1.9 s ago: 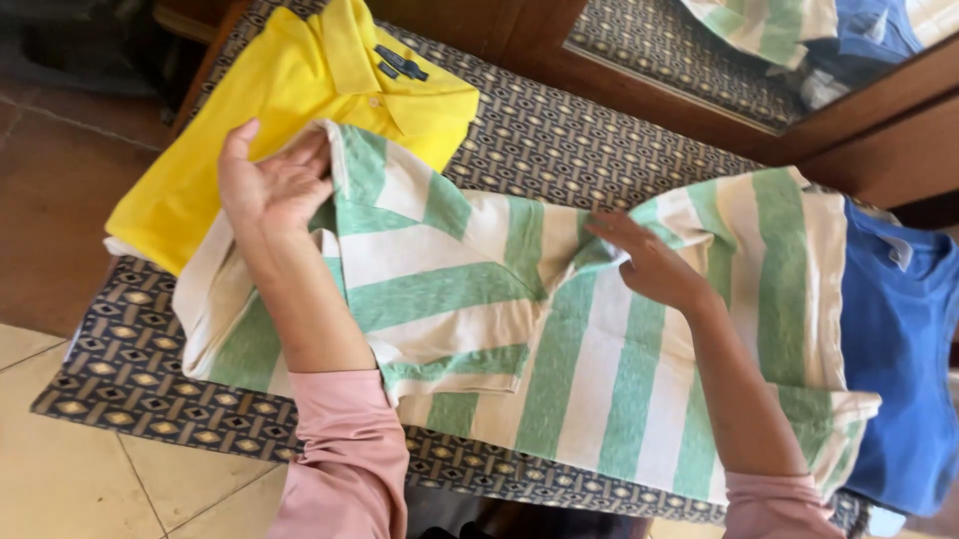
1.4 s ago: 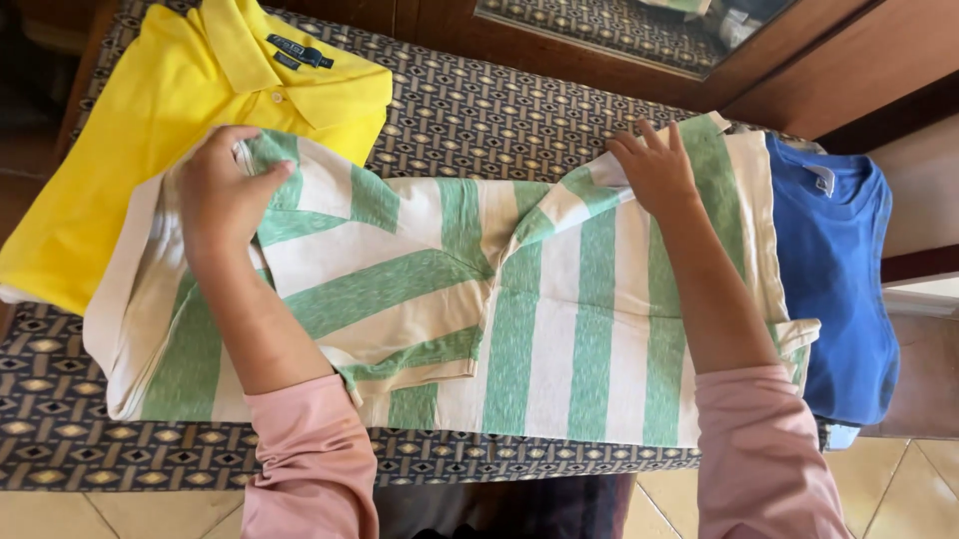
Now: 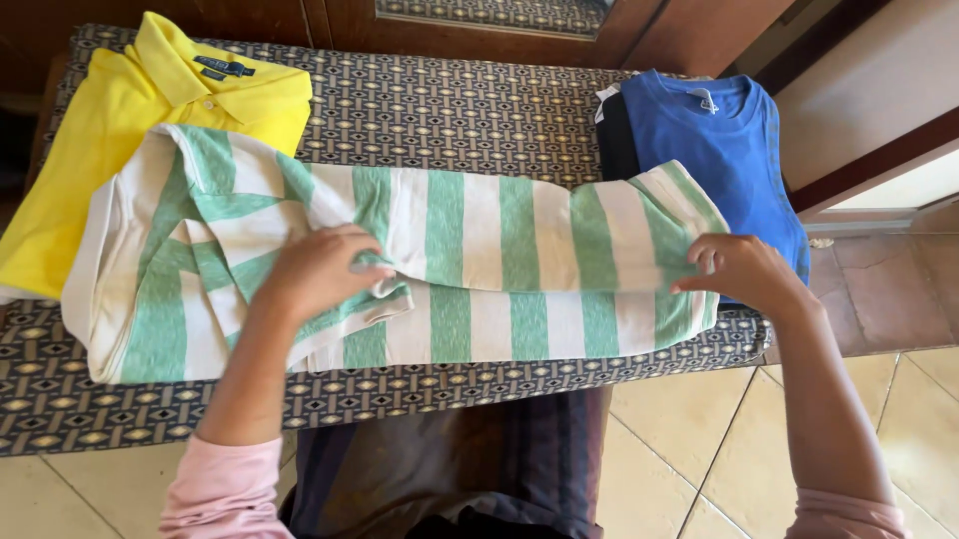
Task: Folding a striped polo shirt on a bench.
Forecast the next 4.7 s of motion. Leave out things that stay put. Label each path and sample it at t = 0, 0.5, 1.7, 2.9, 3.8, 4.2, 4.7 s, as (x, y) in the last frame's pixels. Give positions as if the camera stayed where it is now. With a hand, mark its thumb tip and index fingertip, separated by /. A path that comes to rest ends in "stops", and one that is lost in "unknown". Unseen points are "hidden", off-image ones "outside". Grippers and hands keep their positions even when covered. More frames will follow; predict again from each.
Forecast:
green and white striped polo shirt: (408, 266) (408, 268) (445, 269) (434, 287) (427, 288) (426, 276) (420, 274)
left hand: (377, 262)/(369, 245) (186, 187)/(154, 157) (119, 176)/(120, 153) (109, 143)/(176, 170) (150, 157)/(151, 162) (157, 155)/(133, 147) (151, 164)/(132, 128)
right hand: (681, 279)/(702, 253) (649, 185)/(654, 149) (433, 282)/(421, 246) (302, 423)/(267, 416) (320, 434)/(295, 407) (528, 287)/(537, 256) (648, 276)/(630, 251)

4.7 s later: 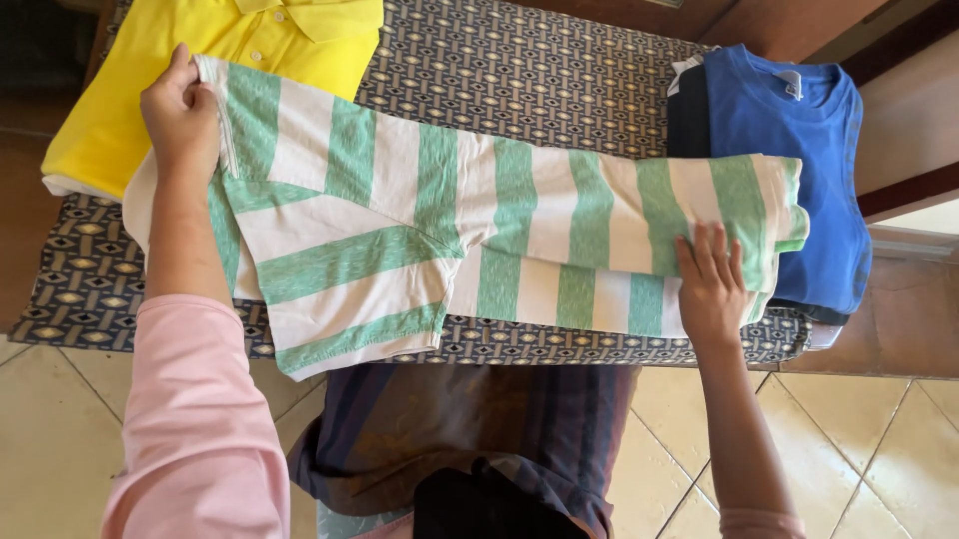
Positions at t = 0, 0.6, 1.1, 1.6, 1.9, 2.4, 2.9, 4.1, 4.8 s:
green and white striped polo shirt: (465, 232) (460, 227) (479, 219) (490, 201) (504, 196) (500, 201) (500, 198) (507, 201) (506, 191)
left hand: (207, 83)/(192, 42) (240, 94)/(203, 51) (499, 252)/(495, 219) (483, 239)/(491, 204) (503, 228)/(505, 200) (486, 227)/(480, 194) (482, 229)/(478, 193) (498, 207)/(474, 172) (495, 207)/(480, 171)
right hand: (695, 264)/(681, 236) (737, 198)/(778, 178) (563, 229)/(576, 196) (613, 228)/(632, 202) (550, 224)/(564, 192) (533, 237)/(544, 196) (522, 227)/(535, 189) (510, 221)/(504, 190) (566, 183)/(575, 151)

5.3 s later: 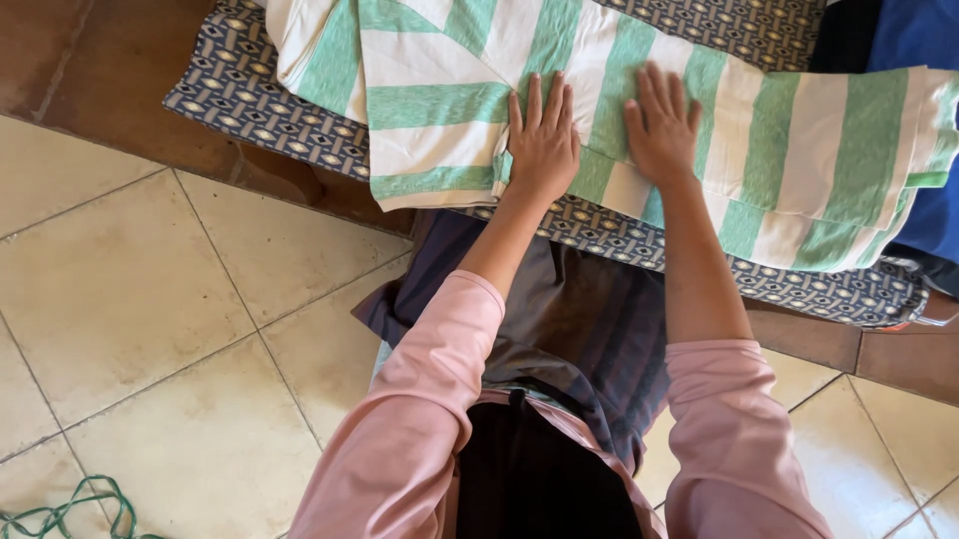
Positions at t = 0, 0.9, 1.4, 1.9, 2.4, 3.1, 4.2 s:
green and white striped polo shirt: (596, 114) (598, 114) (581, 119) (566, 116) (562, 125) (547, 139) (545, 137)
left hand: (575, 125)/(567, 82) (638, 151)/(640, 121) (588, 107)/(585, 55) outside outside (447, 24)/outside (447, 20)/outside
right hand: (627, 100)/(639, 63) (691, 135)/(713, 104) (665, 149)/(683, 117) (663, 149)/(684, 115) (671, 116)/(715, 97) (559, 89)/(578, 46) (866, 128)/(926, 132)

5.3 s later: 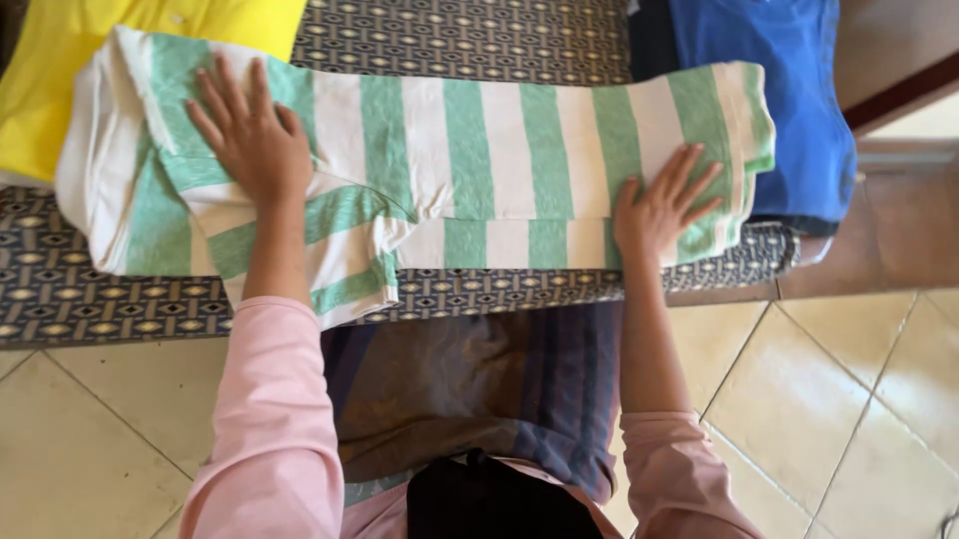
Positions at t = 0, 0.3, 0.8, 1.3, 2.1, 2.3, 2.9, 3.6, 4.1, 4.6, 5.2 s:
green and white striped polo shirt: (420, 180) (422, 158) (409, 162) (434, 178) (439, 184) (436, 186) (443, 181) (434, 185) (426, 185) (445, 190) (435, 195)
left hand: (277, 105)/(255, 59) (280, 112)/(260, 60) (195, 99)/(175, 61) (174, 92)/(178, 78) (135, 111)/(166, 68) (139, 100)/(166, 68) (151, 83)/(157, 65) (196, 90)/(184, 73) (273, 88)/(253, 75) (199, 171)/(179, 159) (197, 140)/(189, 154)
right hand: (633, 178)/(689, 143) (537, 199)/(554, 159) (594, 200)/(614, 163) (575, 208)/(582, 172) (305, 318)/(267, 292) (305, 319)/(273, 290) (454, 138)/(449, 131) (412, 203)/(425, 140) (420, 195)/(426, 164) (415, 199)/(421, 165) (383, 132)/(403, 98)

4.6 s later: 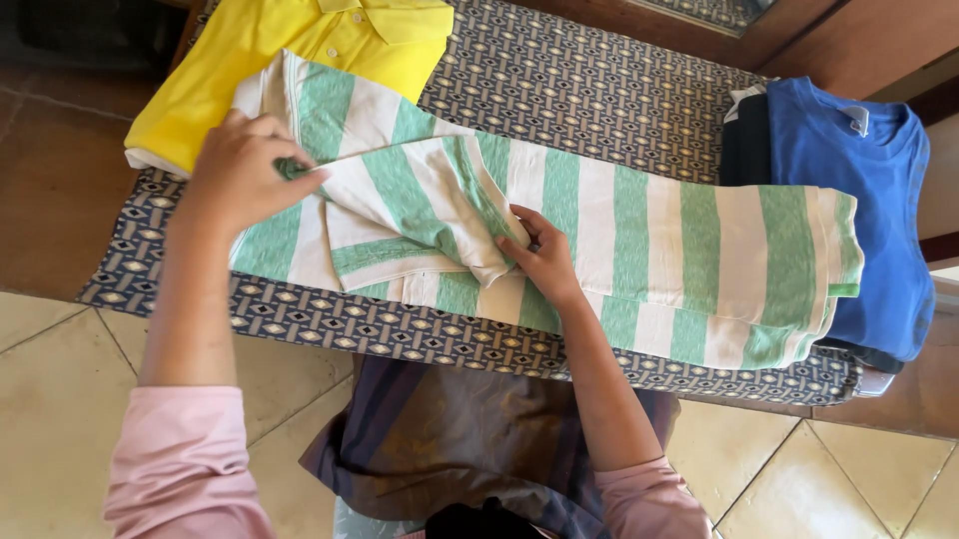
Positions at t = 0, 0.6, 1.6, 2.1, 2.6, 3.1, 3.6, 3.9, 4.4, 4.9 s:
green and white striped polo shirt: (532, 237) (522, 240) (527, 243) (529, 243) (523, 244) (537, 249) (536, 244) (526, 238) (509, 232) (518, 236)
left hand: (322, 187)/(307, 174) (330, 161)/(318, 171) (353, 163)/(305, 79) (335, 199)/(329, 140) (380, 142)/(377, 106) (342, 169)/(323, 144) (408, 175)/(415, 150) (379, 124)/(348, 82) (352, 132)/(323, 105) (402, 168)/(401, 148)
right hand: (499, 240)/(508, 208) (484, 175)/(505, 147) (481, 214)/(482, 172) (479, 217)/(485, 181) (485, 218)/(481, 190) (514, 203)/(508, 190) (453, 226)/(450, 186) (516, 198)/(522, 159) (694, 229)/(724, 199) (708, 265)/(755, 240)

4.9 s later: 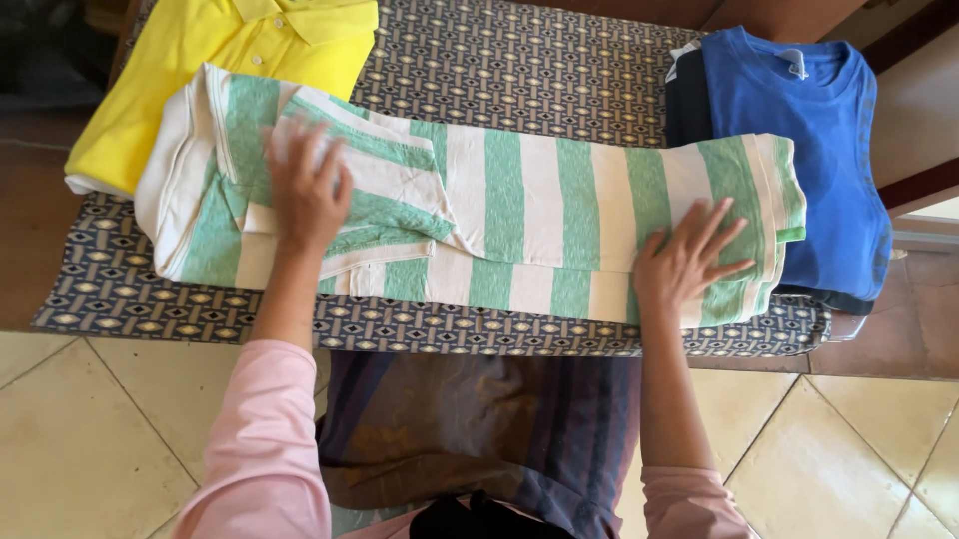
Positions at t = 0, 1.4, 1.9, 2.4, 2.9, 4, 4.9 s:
green and white striped polo shirt: (468, 219) (453, 215) (458, 219) (441, 223) (446, 219) (375, 218) (361, 209)
left hand: (343, 162)/(340, 142) (269, 127)/(235, 99) (273, 154)/(250, 124) (331, 207)/(341, 180) (340, 208)/(355, 199) (504, 199)/(495, 170) (500, 126)/(493, 140)
right hand: (664, 228)/(707, 199) (626, 187)/(650, 156) (726, 223)/(783, 200) (732, 249)/(784, 255) (730, 236)/(739, 231) (569, 270)/(571, 244) (471, 294)/(476, 284)

